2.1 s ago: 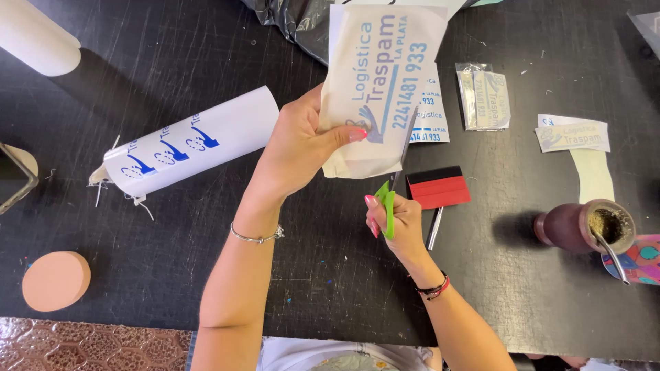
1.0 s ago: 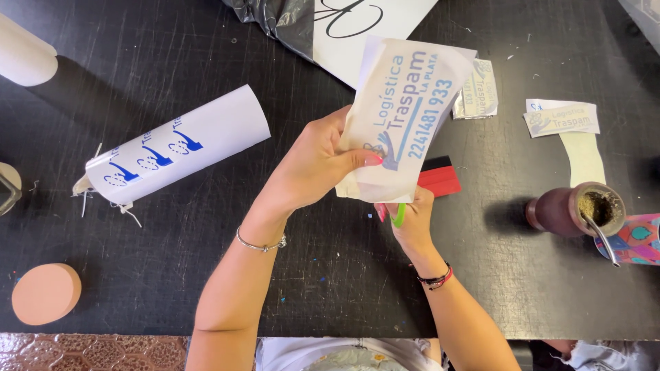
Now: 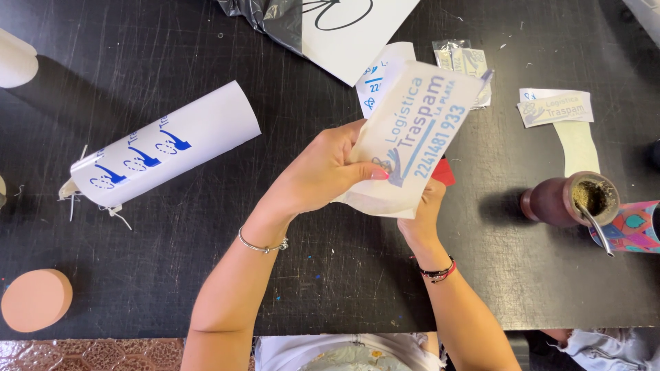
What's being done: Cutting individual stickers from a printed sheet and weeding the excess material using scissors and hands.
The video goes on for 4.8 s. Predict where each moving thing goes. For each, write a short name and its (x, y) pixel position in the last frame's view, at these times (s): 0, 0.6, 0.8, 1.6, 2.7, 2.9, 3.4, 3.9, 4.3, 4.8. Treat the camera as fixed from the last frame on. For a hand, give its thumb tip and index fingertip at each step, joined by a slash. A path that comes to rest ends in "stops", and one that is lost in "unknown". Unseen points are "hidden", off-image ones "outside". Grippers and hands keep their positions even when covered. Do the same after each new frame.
large Traspam logo sticker: (416, 138) (331, 192) (344, 181) (308, 173) (310, 191) (322, 186) (329, 194) (323, 149) (329, 156) (333, 158)
green-handled scissors: (413, 187) (414, 154) (433, 169) (370, 244) (376, 244) (380, 239) (382, 235) (368, 236) (374, 234) (374, 236)
left hand: (391, 171)/(394, 141) (315, 191)/(328, 168) (217, 99)/(294, 127) (345, 184)/(340, 159) (351, 202)/(362, 183) (359, 201)/(361, 183) (366, 208)/(365, 190) (339, 179)/(344, 169) (338, 191)/(346, 172) (338, 196)/(349, 175)
right hand: (396, 176)/(395, 186) (371, 175)/(374, 181) (380, 182)/(372, 182) (351, 267)/(362, 297) (352, 263)/(376, 296) (355, 253)/(363, 286) (357, 245)/(366, 279) (358, 260)/(366, 293) (362, 261)/(376, 297) (361, 264)/(377, 296)

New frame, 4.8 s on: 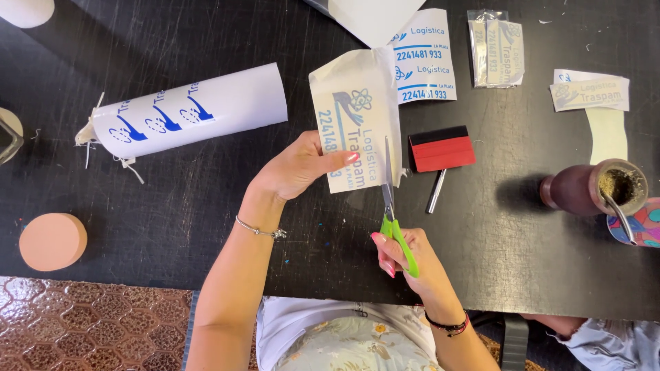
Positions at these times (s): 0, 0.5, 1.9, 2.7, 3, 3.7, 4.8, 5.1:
large Traspam logo sticker: (356, 121) (357, 121) (378, 165) (385, 182) (385, 178) (371, 174) (336, 175) (335, 178)
green-handled scissors: (389, 206) (389, 209) (402, 211) (409, 216) (406, 217) (396, 217) (398, 200) (398, 197)
left hand: (358, 159)/(371, 141) (359, 160)/(373, 145) (370, 198)/(392, 193) (376, 213)/(395, 212) (374, 210)/(391, 199) (362, 171)/(376, 168) (349, 151)/(340, 168) (350, 153)/(342, 171)
right hand: (374, 233)/(386, 266) (369, 235)/(386, 265) (374, 216)/(384, 247) (375, 219)/(387, 239) (378, 216)/(387, 236) (372, 216)/(379, 233) (400, 230)/(413, 257) (396, 231)/(418, 256)

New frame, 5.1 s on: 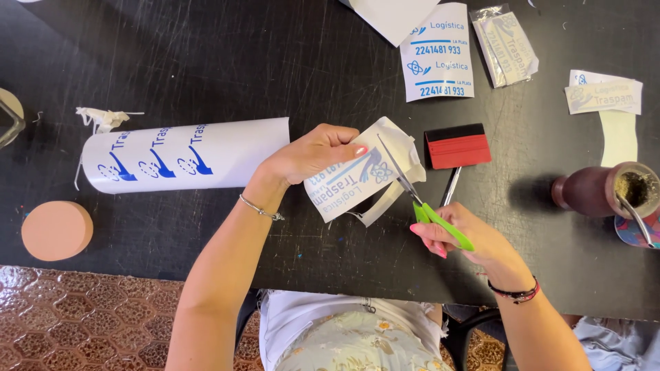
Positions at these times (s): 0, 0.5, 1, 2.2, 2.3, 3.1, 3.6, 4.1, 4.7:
large Traspam logo sticker: (353, 173) (353, 176) (354, 178) (356, 185) (356, 187) (369, 91) (406, 133) (401, 151) (468, 92)
white paper offcut strip: (402, 170) (403, 170) (404, 166) (402, 160) (414, 151) (403, 208) stops
left hand: (369, 149)/(360, 166) (368, 153)/(359, 168) (370, 154)/(361, 170) (373, 163)/(369, 176) (379, 165)/(372, 179) (342, 117)/(361, 131) (379, 148)/(385, 162) (367, 142)/(372, 143) (349, 128)/(353, 123)
right hand: (410, 229)/(431, 253) (409, 228)/(432, 251) (408, 228)/(436, 251) (399, 224)/(427, 248) (406, 215)/(428, 242) (441, 230)/(442, 222) (439, 122)/(443, 118) (434, 135)/(430, 130) (485, 115)/(483, 121)

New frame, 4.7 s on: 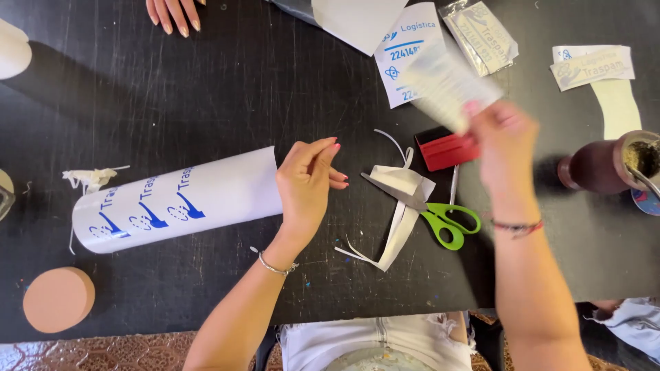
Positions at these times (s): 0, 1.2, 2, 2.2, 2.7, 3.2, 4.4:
large Traspam logo sticker: (450, 88) (503, 22) (368, 144) (363, 151) (371, 142) (325, 122) (260, 190)
small Traspam logo sticker: (483, 37) (481, 45) (364, 182) (358, 187) (359, 176) (314, 175) (264, 233)
left hand: (333, 146)/(337, 140) (333, 148)/(339, 143) (349, 124)/(366, 122) (309, 122)/(341, 107) (335, 116)/(350, 114) (300, 100)/(317, 97) (224, 185)/(229, 172)
right hand: (471, 107)/(471, 114) (513, 58)/(522, 48) (381, 176)/(381, 173) (374, 184)/(373, 186) (375, 169)/(376, 175) (376, 167)/(364, 158) (350, 108)/(344, 103)

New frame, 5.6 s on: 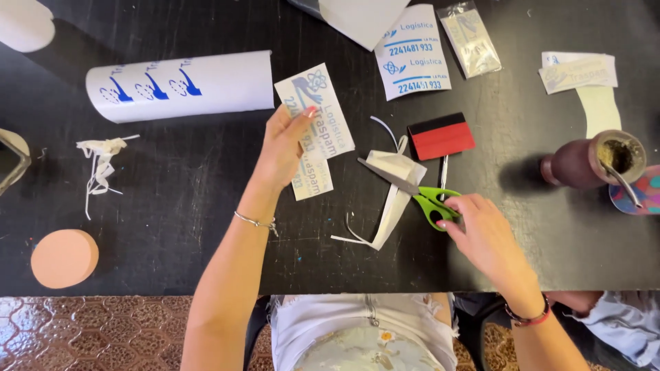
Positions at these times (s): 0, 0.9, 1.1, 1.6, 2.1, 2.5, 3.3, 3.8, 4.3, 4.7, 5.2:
large Traspam logo sticker: (316, 113) (387, 231) (392, 219) (367, 120) (377, 113) (378, 114) (384, 115) (388, 116) (392, 120) (406, 136) (412, 137)
green-handled scissors: (417, 192) (482, 156) (590, 116) (395, 214) (396, 207) (396, 203) (400, 204) (400, 205) (404, 206) (419, 196) (415, 201)
white paper offcut strip: (394, 196) (428, 159) (419, 164) stops
left hand: (314, 109)/(316, 103) (395, 225)/(387, 228) (397, 213)/(394, 217) (367, 103)/(373, 98) (372, 98)/(383, 94) (371, 101)/(381, 98) (376, 105)/(384, 106) (375, 115)/(386, 108) (381, 108)/(396, 99) (396, 123)/(409, 115) (396, 133)/(412, 117)
right hand: (444, 222)/(447, 205) (538, 155)/(467, 194) (640, 155)/(539, 189) (382, 245)/(373, 252) (374, 226)/(375, 244) (372, 227)/(373, 241) (376, 226)/(377, 243) (377, 224)/(380, 243) (379, 222)/(385, 243) (390, 211)/(389, 226) (389, 207)/(391, 231)

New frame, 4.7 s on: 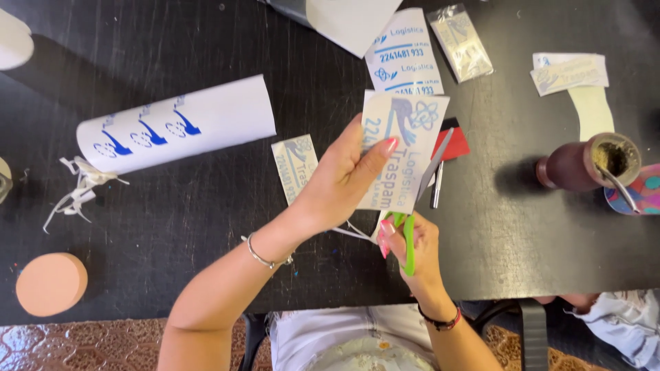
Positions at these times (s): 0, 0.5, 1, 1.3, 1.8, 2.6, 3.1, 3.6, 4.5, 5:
large Traspam logo sticker: (400, 150) (406, 151) (413, 163) (405, 158) (365, 109) (403, 135) (405, 119) (361, 78) (398, 81) (397, 82)
green-handled scissors: (415, 206) (411, 212) (419, 210) (417, 204) (414, 163) (487, 122) (480, 139) (395, 175) (411, 173) (411, 172)
left hand: (389, 138)/(402, 128) (389, 148)/(405, 130) (395, 160)/(411, 138) (392, 154)/(409, 140) (348, 108)/(362, 103) (357, 158)/(358, 152) (381, 145)/(383, 122) (384, 105)/(382, 88) (410, 113)/(416, 116) (410, 113)/(416, 113)
right hand: (386, 222)/(386, 236) (385, 218)/(387, 242) (390, 215)/(391, 230) (388, 211)/(388, 234) (390, 185)/(372, 190) (438, 140)/(441, 155) (429, 149)/(430, 161) (375, 203)/(375, 216) (382, 198)/(386, 211) (382, 194)/(389, 215)

